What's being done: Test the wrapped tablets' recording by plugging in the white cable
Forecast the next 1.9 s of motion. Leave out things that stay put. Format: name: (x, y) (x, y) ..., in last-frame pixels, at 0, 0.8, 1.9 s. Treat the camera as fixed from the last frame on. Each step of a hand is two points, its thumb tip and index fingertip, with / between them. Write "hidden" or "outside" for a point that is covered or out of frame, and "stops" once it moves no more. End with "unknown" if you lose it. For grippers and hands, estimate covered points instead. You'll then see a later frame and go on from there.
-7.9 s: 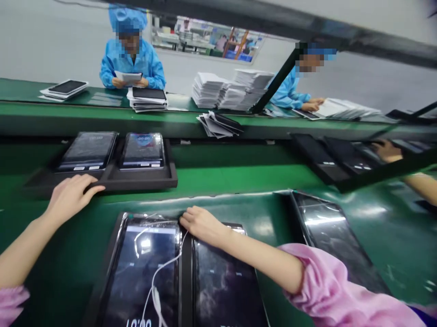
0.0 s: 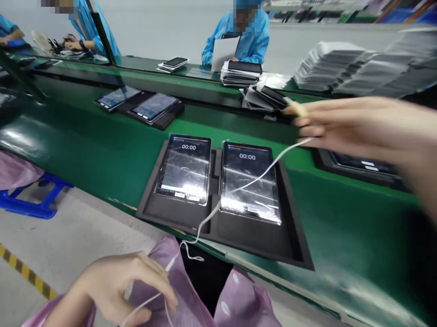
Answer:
white earphone cable with yellow plug: (217, 209) (212, 203) (213, 193)
left hand: (150, 316)/(179, 316) (169, 147)/(170, 140) (169, 152)/(174, 141)
right hand: (278, 121)/(267, 123) (222, 136)/(222, 140) (216, 139)/(218, 144)

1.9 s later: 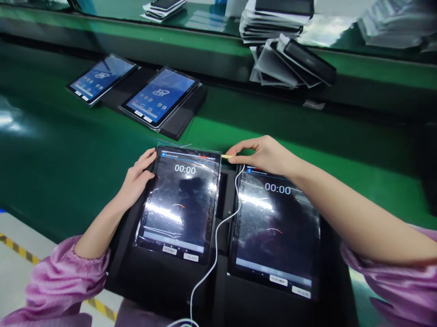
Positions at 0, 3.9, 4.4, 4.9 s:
white earphone cable with yellow plug: (216, 254) hidden hidden (207, 316)
film-wrapped tablet: (179, 203) (191, 246) (192, 237) (186, 248)
left hand: (152, 174)/(160, 154) (177, 264)/(159, 219) (184, 270)/(164, 219) (177, 274)/(158, 223)

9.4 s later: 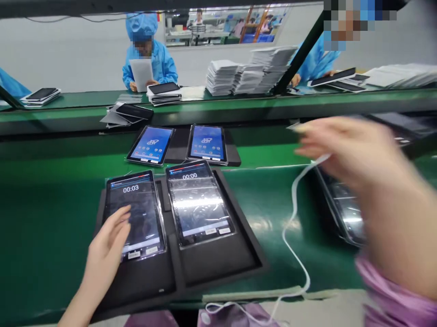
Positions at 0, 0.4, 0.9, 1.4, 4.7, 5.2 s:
white earphone cable with yellow plug: hidden (250, 243) (253, 242) (255, 245) hidden (276, 243)
left hand: (126, 223)/(126, 213) (171, 183)/(167, 178) (173, 190)/(167, 185) (170, 197)/(167, 191) (204, 274)/(214, 240) (205, 277)/(212, 244)

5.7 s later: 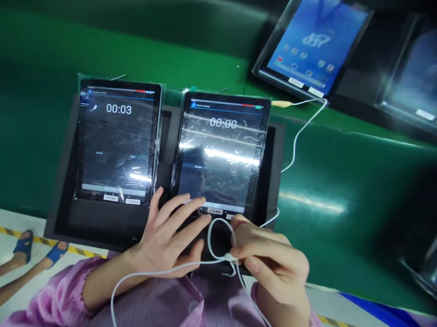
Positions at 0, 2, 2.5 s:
white earphone cable with yellow plug: hidden (258, 212) (291, 229)
black foam tray: (164, 186) hidden (159, 107)
film-wrapped tablet: (118, 142) hidden (122, 59)
film-wrapped tablet: (218, 156) hidden (207, 92)

